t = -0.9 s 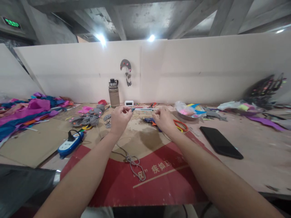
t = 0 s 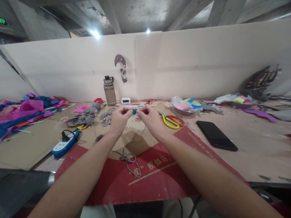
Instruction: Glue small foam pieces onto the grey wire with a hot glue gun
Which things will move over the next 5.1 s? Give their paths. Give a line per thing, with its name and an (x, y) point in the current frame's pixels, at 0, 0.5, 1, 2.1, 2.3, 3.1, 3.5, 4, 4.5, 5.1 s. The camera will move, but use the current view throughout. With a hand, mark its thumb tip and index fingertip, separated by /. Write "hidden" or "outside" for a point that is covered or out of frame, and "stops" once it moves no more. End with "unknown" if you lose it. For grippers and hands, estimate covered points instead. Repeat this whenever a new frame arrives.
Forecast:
small blue foam piece: (134, 111) (136, 113) (142, 112) (137, 118) (137, 118) (132, 115) (119, 108) (103, 104) (95, 105) (94, 104)
grey wire: (127, 158) (127, 158) (127, 158) (127, 158) (127, 158) (129, 159) (129, 151) (133, 144) (155, 116) (157, 105)
left hand: (133, 110)/(132, 112) (134, 111)/(135, 113) (134, 109)/(138, 111) (137, 117)/(137, 117) (137, 118)/(138, 118) (131, 114)/(133, 115) (118, 106)/(118, 107) (101, 102)/(100, 103) (94, 104)/(93, 105) (93, 105)/(92, 106)
right hand: (138, 110)/(140, 113) (138, 110)/(137, 111) (144, 110)/(146, 113) (140, 117)/(137, 116) (140, 116)/(139, 117) (139, 117)/(136, 115) (136, 116)/(133, 119) (142, 109)/(138, 111) (159, 107)/(146, 101) (163, 95)/(154, 84)

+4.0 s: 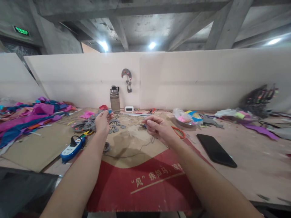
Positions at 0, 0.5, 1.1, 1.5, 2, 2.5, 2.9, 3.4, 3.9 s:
small blue foam piece: (110, 112) (103, 113) (102, 112) (97, 115) (95, 114) (123, 120) (136, 124) (139, 128) (137, 132)
grey wire: (136, 153) (158, 128) (160, 117) (155, 103) (159, 101) (137, 154) (135, 151) (135, 152) (133, 148)
left hand: (109, 111)/(108, 111) (102, 112)/(100, 112) (101, 113)/(99, 113) (96, 114)/(95, 114) (93, 114)/(93, 114) (123, 118)/(122, 119) (137, 122)/(134, 121) (133, 121)/(134, 123) (128, 117)/(128, 118)
right hand: (147, 122)/(143, 123) (163, 124)/(152, 117) (166, 113)/(159, 102) (199, 87)/(197, 79) (250, 76)/(262, 68) (148, 133)/(147, 134) (138, 125)/(139, 125) (141, 128)/(142, 131) (140, 135)/(140, 136)

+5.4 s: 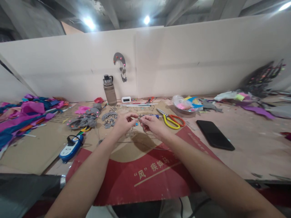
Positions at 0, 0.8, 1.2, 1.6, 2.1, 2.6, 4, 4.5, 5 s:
grey wire: (136, 134) (137, 136) (138, 138) (138, 138) (139, 136) (142, 129) (140, 130) stops
left hand: (138, 120)/(139, 118) (139, 118)/(138, 124) (139, 119)/(138, 125) (138, 117)/(138, 120) (137, 122)/(139, 122) (137, 121)/(139, 121) (139, 122)/(141, 121) (137, 114)/(137, 118) (137, 114)/(137, 119)

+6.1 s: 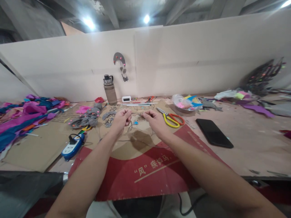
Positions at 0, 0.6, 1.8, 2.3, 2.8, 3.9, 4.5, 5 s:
small blue foam piece: (136, 123) (136, 123) (136, 123) (135, 124) (134, 125) (134, 120) (131, 115) (117, 107)
grey wire: (130, 126) (129, 125) (134, 134) (132, 135) (129, 134) (133, 131) (132, 128) (123, 129)
left hand: (133, 110)/(130, 114) (130, 109)/(129, 112) (134, 127)/(133, 127) (134, 129)/(134, 131) (129, 122)/(131, 124) (134, 119)/(134, 120) (130, 113)/(130, 113) (116, 106)/(115, 106)
right hand: (144, 114)/(143, 117) (151, 108)/(150, 111) (140, 129)/(147, 134) (134, 122)/(137, 122) (139, 123)/(138, 123) (136, 118)/(136, 118) (135, 116)/(134, 117) (126, 127)/(125, 129)

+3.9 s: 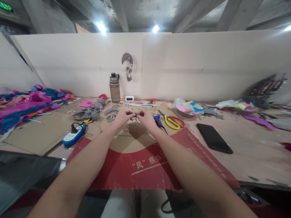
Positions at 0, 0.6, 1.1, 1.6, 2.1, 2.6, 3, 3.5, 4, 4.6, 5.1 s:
blue hot glue gun: (156, 119) (156, 119) (156, 119) (156, 119) (156, 119) (150, 117) (151, 101) (145, 56) (147, 102) (143, 106) (142, 106)
small blue foam piece: (136, 115) (133, 109) (121, 101) (104, 96) (105, 94) (122, 98) (126, 101) (125, 103) (128, 105) stops
grey wire: (133, 127) (133, 123) (124, 123) (116, 139) (138, 147) (136, 143) stops
left hand: (136, 115)/(135, 116) (132, 108)/(132, 109) (120, 100)/(119, 100) (102, 96)/(101, 97) (104, 93)/(103, 94) (121, 97)/(120, 96) (126, 100)/(125, 100) (125, 102)/(124, 102) (128, 104)/(126, 105) stops
right hand: (138, 115)/(137, 115) (137, 112)/(137, 113) (128, 120)/(126, 123) unknown

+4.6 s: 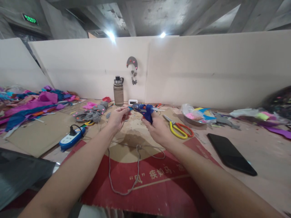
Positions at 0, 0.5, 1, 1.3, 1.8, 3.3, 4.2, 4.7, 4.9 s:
blue hot glue gun: (145, 111) (144, 111) (144, 112) (145, 112) (146, 112) (160, 121) hidden hidden hidden
small blue foam piece: (130, 108) (130, 110) (131, 109) (131, 109) (131, 110) (139, 112) (141, 116) (143, 116) (144, 117)
left hand: (131, 108)/(129, 108) (132, 109)/(130, 109) (132, 108)/(130, 109) (131, 108)/(129, 109) (132, 109)/(130, 110) (137, 113)/(138, 112) (141, 114)/(138, 114) (143, 116)/(141, 116) (144, 117)/(143, 116)

